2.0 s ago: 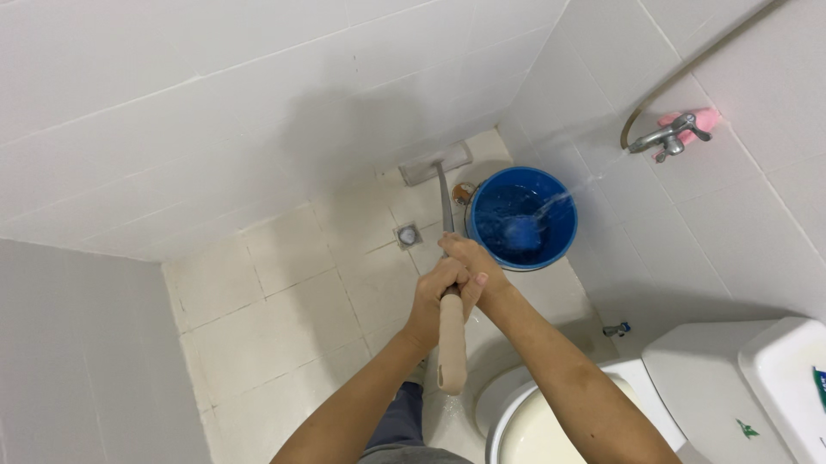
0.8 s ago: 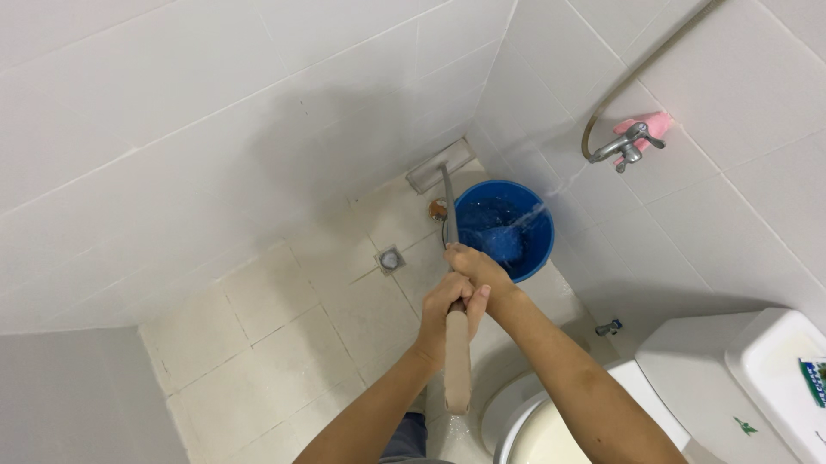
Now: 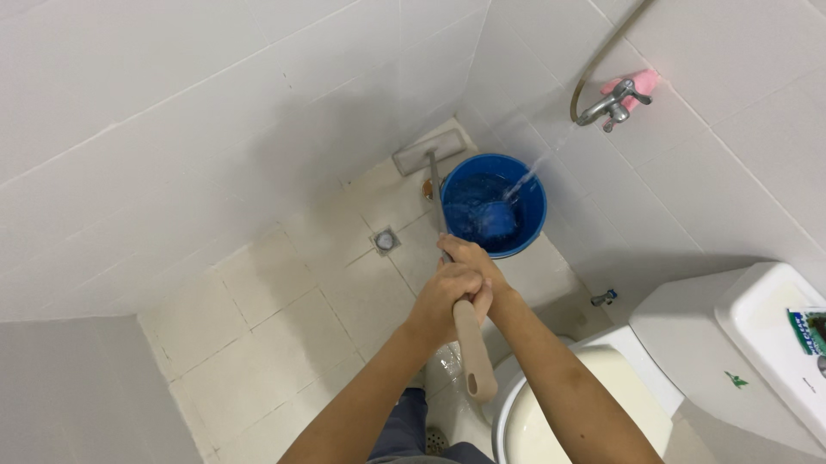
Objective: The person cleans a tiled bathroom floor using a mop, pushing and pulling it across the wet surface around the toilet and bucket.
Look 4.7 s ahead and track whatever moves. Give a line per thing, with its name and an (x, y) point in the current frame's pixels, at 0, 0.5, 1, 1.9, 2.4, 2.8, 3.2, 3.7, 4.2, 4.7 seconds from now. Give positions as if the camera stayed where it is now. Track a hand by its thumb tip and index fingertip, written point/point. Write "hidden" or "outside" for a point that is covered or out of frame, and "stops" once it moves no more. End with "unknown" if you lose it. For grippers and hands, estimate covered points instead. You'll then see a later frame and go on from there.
flat mop with grey pole and beige grip: (441, 222) (455, 313) (461, 368) (392, 380) (382, 294) (406, 332) outside outside outside (440, 462)
left hand: (487, 286)/(465, 305) (511, 395)/(491, 417) (528, 461)/outside outside (340, 421)/(344, 398) (356, 436)/(351, 415) outside outside outside outside
right hand: (440, 258)/(438, 244) (455, 345)/(451, 326) (459, 398)/(456, 377) (399, 411)/(397, 389) (387, 333)/(383, 313) (419, 379)/(410, 356) outside outside outside outside

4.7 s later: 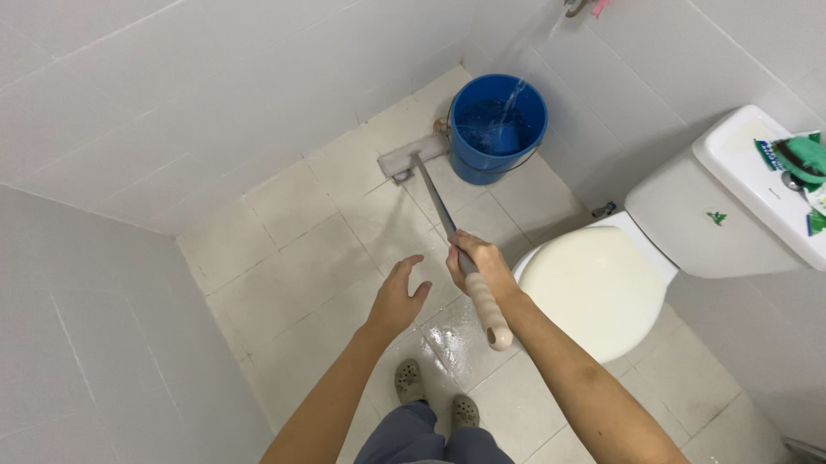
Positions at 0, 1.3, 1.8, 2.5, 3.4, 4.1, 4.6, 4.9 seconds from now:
flat mop with grey pole and beige grip: (447, 222) (544, 403) (453, 306) (392, 183) (452, 384) (384, 299) (350, 207) (354, 213)
left hand: (429, 285)/(421, 256) (583, 411)/(561, 419) (498, 319)/(481, 331) (384, 258)/(375, 239) (490, 405)/(478, 401) (435, 317)/(427, 308) (358, 282)/(344, 262) (362, 290)/(347, 270)
right hand: (452, 250)/(449, 239) outside (491, 367)/(486, 361) (401, 211)/(396, 209) outside (428, 347)/(423, 347) (363, 222)/(362, 222) (367, 235)/(362, 230)

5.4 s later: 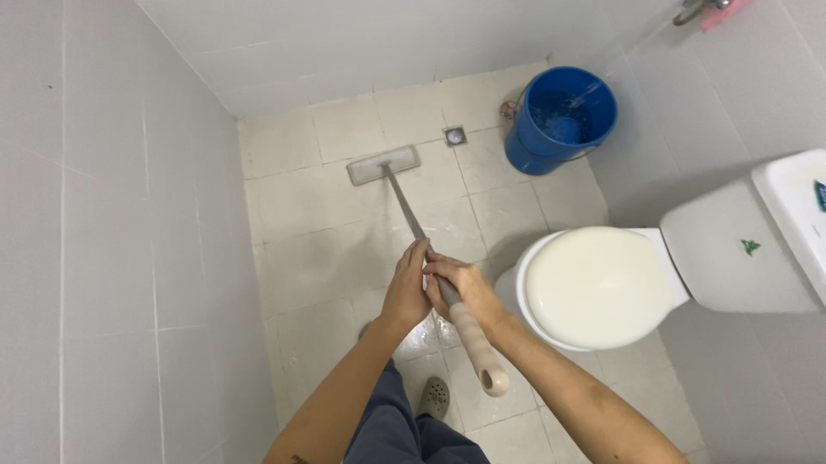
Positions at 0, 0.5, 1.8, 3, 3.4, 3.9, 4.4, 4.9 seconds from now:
flat mop with grey pole and beige grip: (417, 229) (445, 284) (388, 165) (395, 226) (376, 225) (375, 180) (370, 176) (366, 217)
left hand: (432, 276)/(426, 239) (492, 320)/(483, 317) (392, 228)/(379, 203) (440, 245)/(421, 257) (413, 252)/(405, 250) (365, 255)/(353, 231) (374, 246)/(358, 219) (404, 253)/(395, 227)
right hand: (431, 280)/(426, 271) (482, 348)/(475, 340) (396, 187)/(393, 180) (429, 273)/(423, 264) (404, 258)/(400, 258) (393, 184)/(386, 187) (386, 191)/(380, 187) (401, 247)/(396, 242)

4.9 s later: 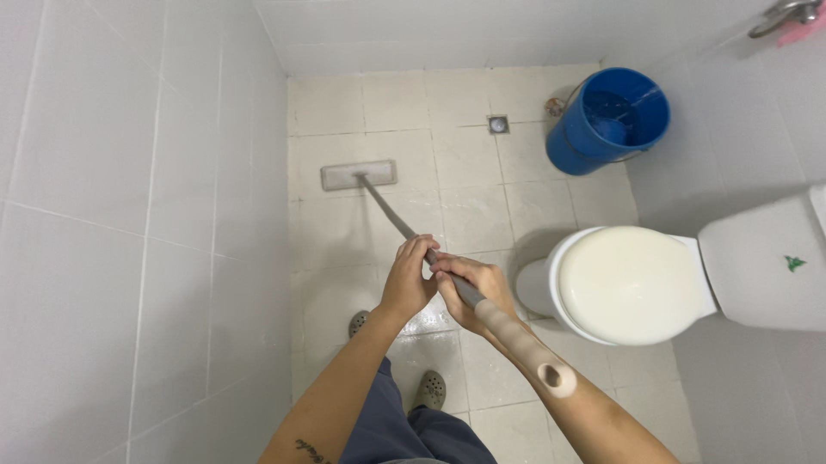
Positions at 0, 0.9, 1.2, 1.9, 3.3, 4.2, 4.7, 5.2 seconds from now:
flat mop with grey pole and beige grip: (407, 231) (411, 237) (386, 185) (388, 199) (346, 266) (371, 297) (375, 440) (366, 391)
left hand: (438, 272)/(435, 245) (394, 286)/(386, 258) (358, 257)/(350, 231) (381, 258)/(374, 231) (390, 295)/(383, 298) (382, 334)/(366, 295) outside/(412, 448) (415, 397)/(403, 398)
right hand: (441, 275)/(436, 268) (438, 246)/(427, 248) (404, 194)/(398, 192) (400, 217)/(395, 214) (351, 313)/(360, 327) (374, 325)/(372, 332) outside (398, 454)/outside

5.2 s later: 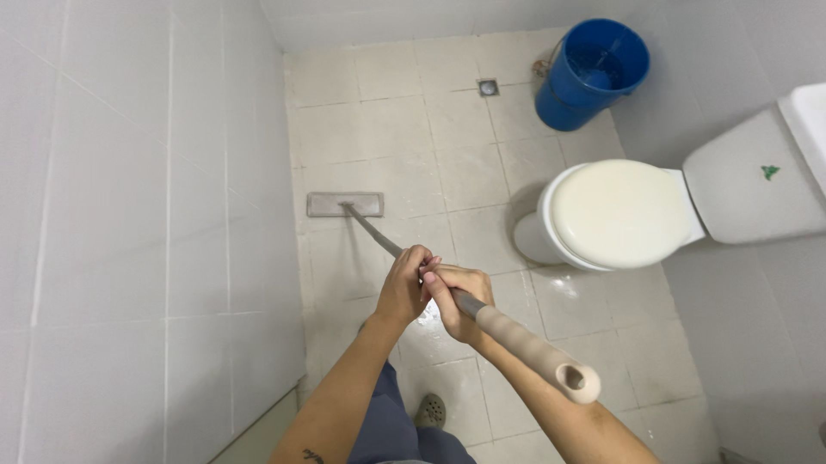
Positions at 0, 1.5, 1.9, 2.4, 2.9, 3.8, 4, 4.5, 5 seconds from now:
flat mop with grey pole and beige grip: (392, 247) (472, 301) (463, 272) (407, 171) (421, 186) (491, 313) (488, 289) (450, 201) (468, 233)
left hand: (437, 262)/(426, 264) (496, 341)/(501, 315) (481, 314)/(487, 288) (402, 230)/(395, 200) (413, 237)/(410, 207) (497, 359)/(504, 324) (481, 333)/(490, 291) (420, 262)/(422, 229) (437, 294)/(440, 262)
right hand: (430, 274)/(429, 295) (504, 344)/(499, 342) (475, 313)/(473, 319) (400, 188)/(402, 193) (418, 214)/(417, 214) (494, 377)/(492, 377) (485, 335)/(481, 332) (443, 225)/(443, 225) (457, 259)/(459, 260)

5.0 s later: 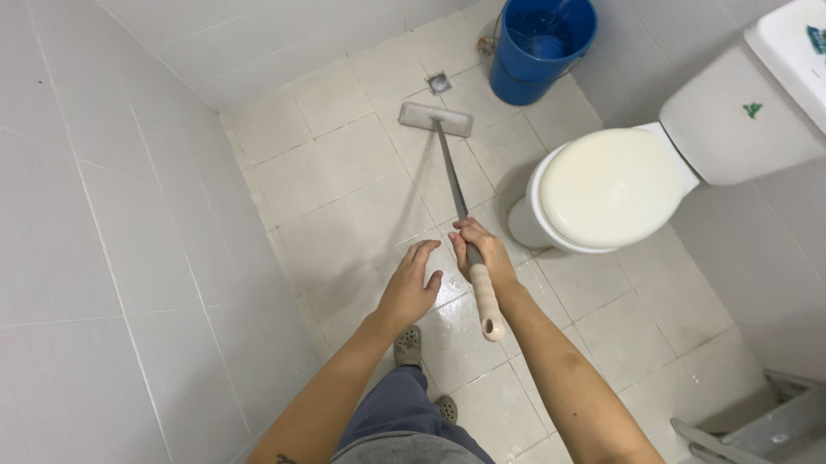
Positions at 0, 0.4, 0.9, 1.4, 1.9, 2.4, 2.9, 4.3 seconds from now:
flat mop with grey pole and beige grip: (461, 208) (529, 362) (518, 422) (533, 335) (535, 230) (532, 236) (530, 271) (504, 286)
left hand: (440, 275)/(437, 242) (497, 394)/(501, 354) (516, 449)/(527, 430) (508, 364)/(515, 325) (486, 290)/(492, 262) (493, 283)/(503, 250) (503, 308)/(528, 291) (493, 323)/(485, 314)
right hand: (454, 235)/(456, 237) (523, 394)/(522, 392) outside (529, 350)/(527, 357) (526, 243)/(522, 248) (518, 250)/(512, 255) (504, 310)/(501, 319) (445, 304)/(448, 328)

